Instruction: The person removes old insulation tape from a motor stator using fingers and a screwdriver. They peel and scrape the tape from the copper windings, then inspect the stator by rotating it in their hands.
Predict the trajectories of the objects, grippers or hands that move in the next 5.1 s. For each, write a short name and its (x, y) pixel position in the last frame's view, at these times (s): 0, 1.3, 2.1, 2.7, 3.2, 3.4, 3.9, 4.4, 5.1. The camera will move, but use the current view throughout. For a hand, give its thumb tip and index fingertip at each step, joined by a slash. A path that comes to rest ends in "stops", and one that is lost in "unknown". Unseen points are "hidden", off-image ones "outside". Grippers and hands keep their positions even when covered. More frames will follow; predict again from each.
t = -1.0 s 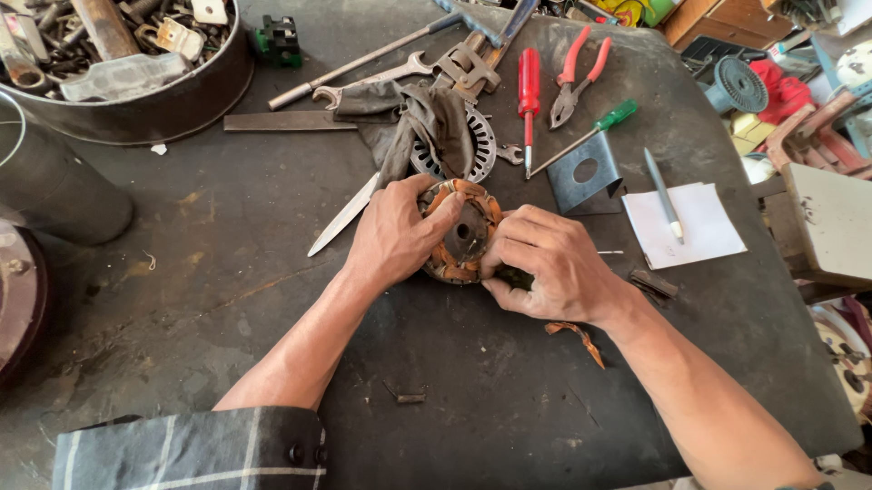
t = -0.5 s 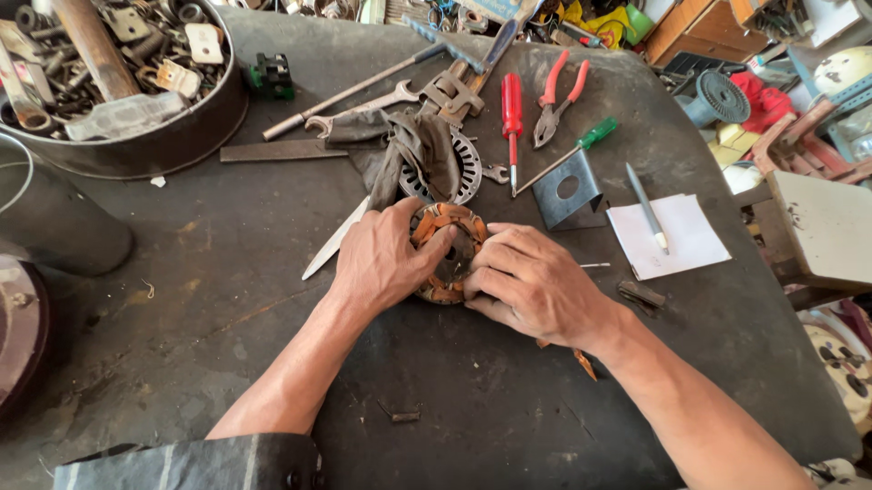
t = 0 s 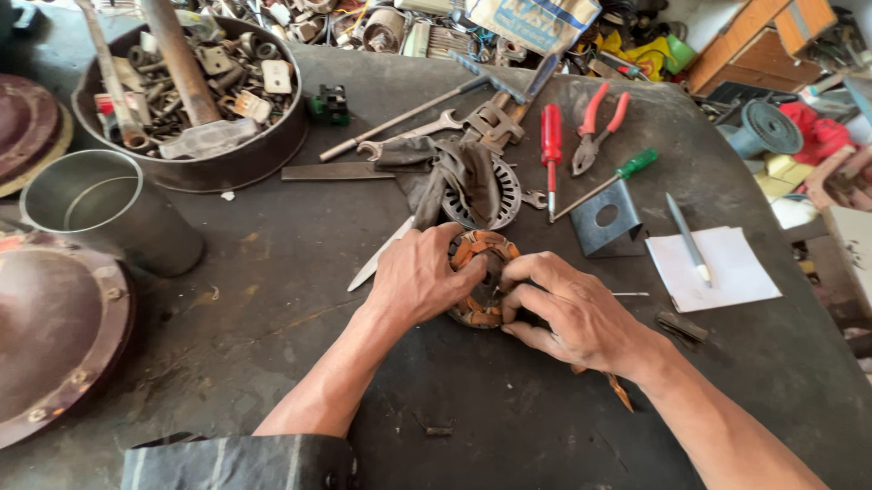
round motor stator with copper windings: (481, 278) (479, 277) (480, 277) (481, 278) (491, 291) (491, 301) stops
left hand: (481, 258)/(456, 248) (481, 257)/(447, 248) (479, 258)/(446, 243) (478, 258)/(447, 240) (484, 268)/(455, 254) (480, 278)/(461, 255) (476, 276)/(469, 238) (475, 281)/(474, 236) (475, 248)/(471, 236)
right hand: (511, 335)/(516, 313) (513, 328)/(520, 314) (513, 329)/(523, 314) (516, 336)/(506, 234) (508, 352)/(510, 235) (514, 358)/(506, 244) (521, 352)/(506, 255) (495, 336)/(485, 305) (493, 323)/(498, 309)

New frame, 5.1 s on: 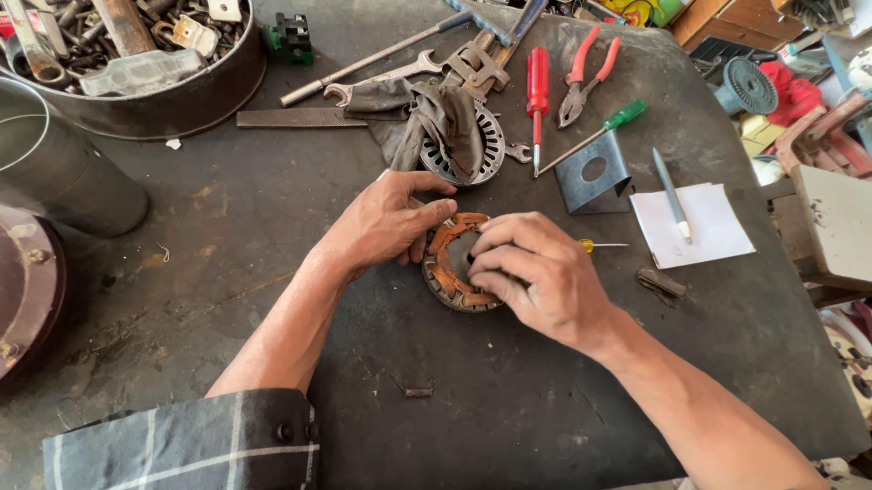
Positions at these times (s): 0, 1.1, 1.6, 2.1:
right hand: (473, 284)/(479, 270) (478, 291)/(480, 282) (486, 282)/(489, 279) (525, 249)/(533, 250)

